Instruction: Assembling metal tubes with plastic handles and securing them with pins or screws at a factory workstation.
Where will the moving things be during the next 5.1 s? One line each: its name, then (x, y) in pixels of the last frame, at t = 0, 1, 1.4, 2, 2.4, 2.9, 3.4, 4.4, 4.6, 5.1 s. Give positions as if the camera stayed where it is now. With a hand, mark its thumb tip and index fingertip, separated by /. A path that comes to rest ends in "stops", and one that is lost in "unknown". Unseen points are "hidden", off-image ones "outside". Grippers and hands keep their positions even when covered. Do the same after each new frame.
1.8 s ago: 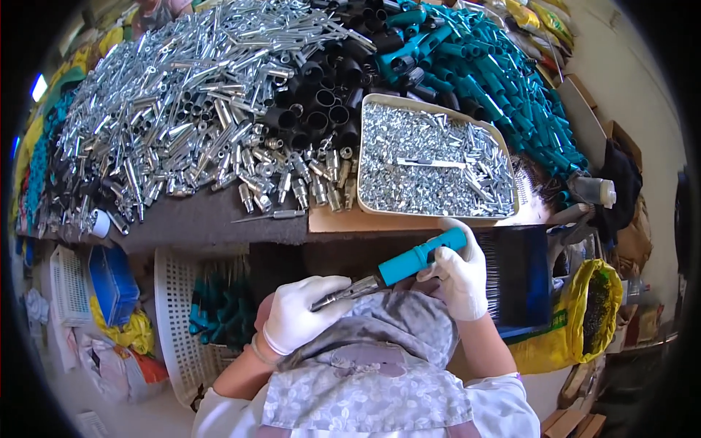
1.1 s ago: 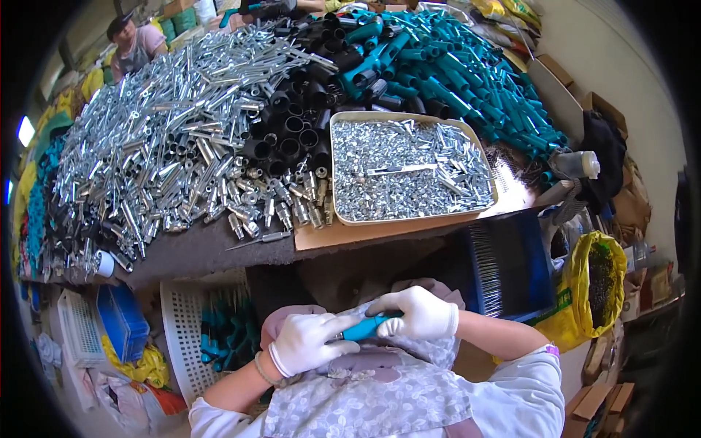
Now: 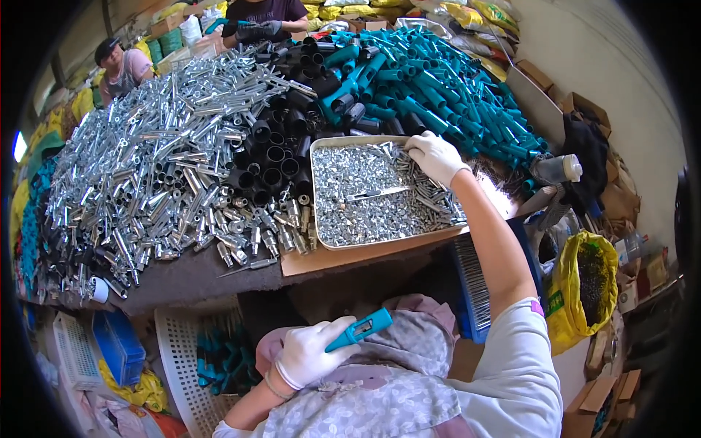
teal plastic sleeve: (359, 330) (340, 334) (336, 326) (332, 326) (334, 329) (349, 319) (352, 324) (338, 330) (335, 335) (349, 312)
left hand: (357, 349)/(353, 321) (348, 346)/(341, 318) (335, 344)/(330, 320) (338, 336)/(330, 314) (340, 338)/(333, 322) (339, 338)/(338, 310) (346, 343)/(341, 314) (339, 341)/(331, 297) (345, 344)/(334, 304) (341, 335)/(339, 310)
right hand: (412, 151)/(410, 149) (361, 319)/(361, 317) (370, 307)/(369, 303) (354, 317)/(353, 310) (351, 325)/(356, 317) (347, 293)/(348, 289) (377, 216)/(382, 214) (347, 333)/(340, 320) (354, 340)/(342, 322) (387, 218)/(391, 213)

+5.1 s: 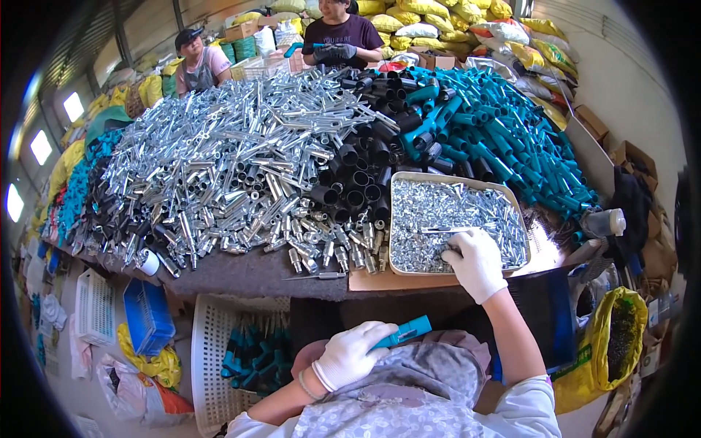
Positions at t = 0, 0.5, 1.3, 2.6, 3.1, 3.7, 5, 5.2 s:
teal plastic sleeve: (401, 333) (388, 324) (389, 315) (365, 316) (360, 317) (380, 343) (391, 336) (391, 331)
steel tube: hidden hidden hidden (345, 364) (341, 365) (351, 377) hidden hidden
black plastic grip sleeve: hidden (439, 164) (439, 164) (441, 163) (417, 179) (403, 316) (399, 334) (399, 329)
small metal valve pin: (406, 334) (393, 323) (387, 316) hidden hidden hidden hidden hidden
left hand: (388, 353)/(392, 330) (382, 344)/(379, 319) (378, 343)/(379, 316) (347, 331)/(367, 310) (343, 332)/(359, 312) (372, 347)/(385, 335) (395, 355)/(394, 329) (396, 352)/(392, 318)
right hand: (449, 252)/(453, 249) (466, 240)/(464, 233) (386, 329)/(396, 326) (435, 160)/(434, 154) (418, 190)/(417, 170) (412, 331)/(395, 295) (532, 236)/(530, 231) (450, 306)/(446, 298)

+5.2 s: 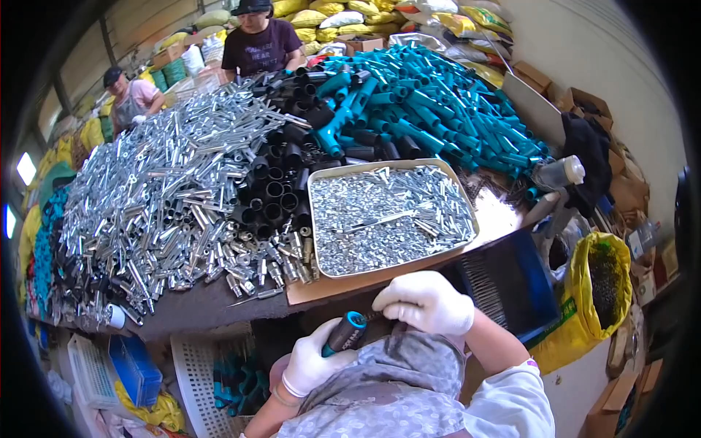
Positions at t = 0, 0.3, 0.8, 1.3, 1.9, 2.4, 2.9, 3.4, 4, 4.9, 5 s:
teal plastic sleeve: (343, 335) (324, 344) (306, 333) (311, 332) (310, 360) (318, 389) (307, 360) hidden hidden hidden hidden
steel tube: hidden hidden hidden hidden hidden hidden hidden hidden hidden (268, 347) (282, 330)
black plastic grip sleeve: (346, 333) (331, 338) (300, 328) (307, 329) (321, 353) (334, 391) (322, 361) (301, 367) (290, 360) (341, 380) (351, 375)
teal pistol-grip handle: (334, 127) (334, 127) (337, 133) (383, 233) (367, 324) (389, 341) (370, 351) (356, 339) (329, 330) (384, 385) (391, 386)
coil spring: (375, 314) (354, 311) (326, 305) (337, 304) hidden hidden hidden hidden hidden hidden hidden
left hand: (352, 355)/(342, 321) (343, 355)/(330, 318) (325, 350)/(306, 316) (325, 351)/(311, 316) (334, 371)/(327, 336) (330, 405)/(344, 384) (309, 364)/(326, 341) (322, 364)/(312, 355) (325, 371)/(315, 359) (326, 365)/(324, 363) (335, 354)/(333, 351)
right hand: (393, 301)/(387, 293) (340, 329)/(339, 318) (349, 127)/(342, 120) (394, 242)/(396, 199) (383, 342)/(377, 292) (381, 379)/(352, 381) (368, 366)/(346, 342) (406, 314)/(374, 308) (363, 366)/(347, 350) (359, 365)/(361, 366) (349, 362)/(345, 375)

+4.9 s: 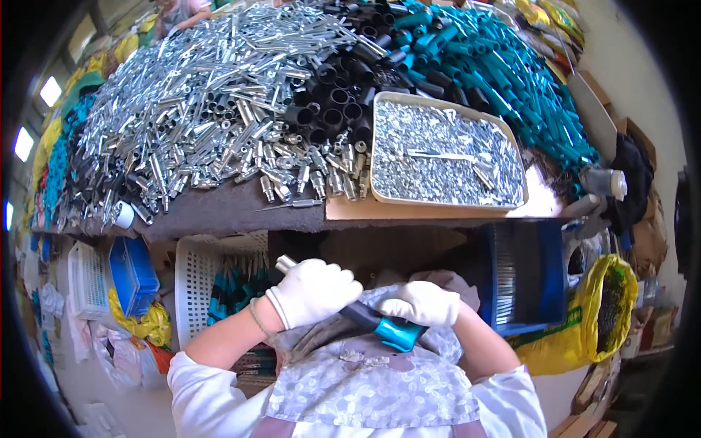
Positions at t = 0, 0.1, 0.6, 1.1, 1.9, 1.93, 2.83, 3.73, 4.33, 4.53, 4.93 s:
teal plastic sleeve: hidden hidden (406, 247) (401, 265) (397, 249) (397, 250) (416, 245) (421, 255) (358, 284) (366, 287) (372, 282)
steel tube: (287, 265) (309, 248) (409, 204) (402, 224) (402, 207) (402, 208) (434, 203) (438, 213) (350, 266) (352, 270) (357, 269)
black plastic grip sleeve: (360, 316) (374, 312) (403, 285) (400, 304) (391, 286) (391, 287) (399, 277) (407, 284) hidden hidden hidden
teal pistol-grip handle: (401, 332) (410, 334) (406, 326) (406, 339) (388, 316) (388, 316) (382, 308) (389, 318) (409, 292) (422, 295) (430, 296)
flat metal tweezers: (440, 154) (440, 154) (440, 154) (451, 150) (386, 290) (387, 288) (393, 278) (406, 202) (412, 155) stops
metal nozzle fitting: hidden hidden hidden hidden hidden hidden hidden hidden hidden (284, 194) (248, 166)
left hand: (345, 296)/(344, 294) (360, 286)/(358, 282) (416, 164)/(420, 150) (444, 151)/(435, 143) (376, 294)/(369, 299) (376, 293)/(370, 299) (383, 282)/(377, 288) (423, 149)/(430, 129) (277, 187)/(279, 174) (279, 188)/(282, 175) (255, 165)/(251, 160)
right hand: (380, 304)/(378, 306) (373, 298)/(361, 312) (416, 264)/(385, 254) (421, 285)/(378, 278) (415, 269)/(381, 254) (414, 271)/(381, 254) (380, 282)/(398, 242) (392, 283)/(401, 259) (348, 300)/(344, 269) (353, 301)/(349, 258) (354, 295)/(355, 261)

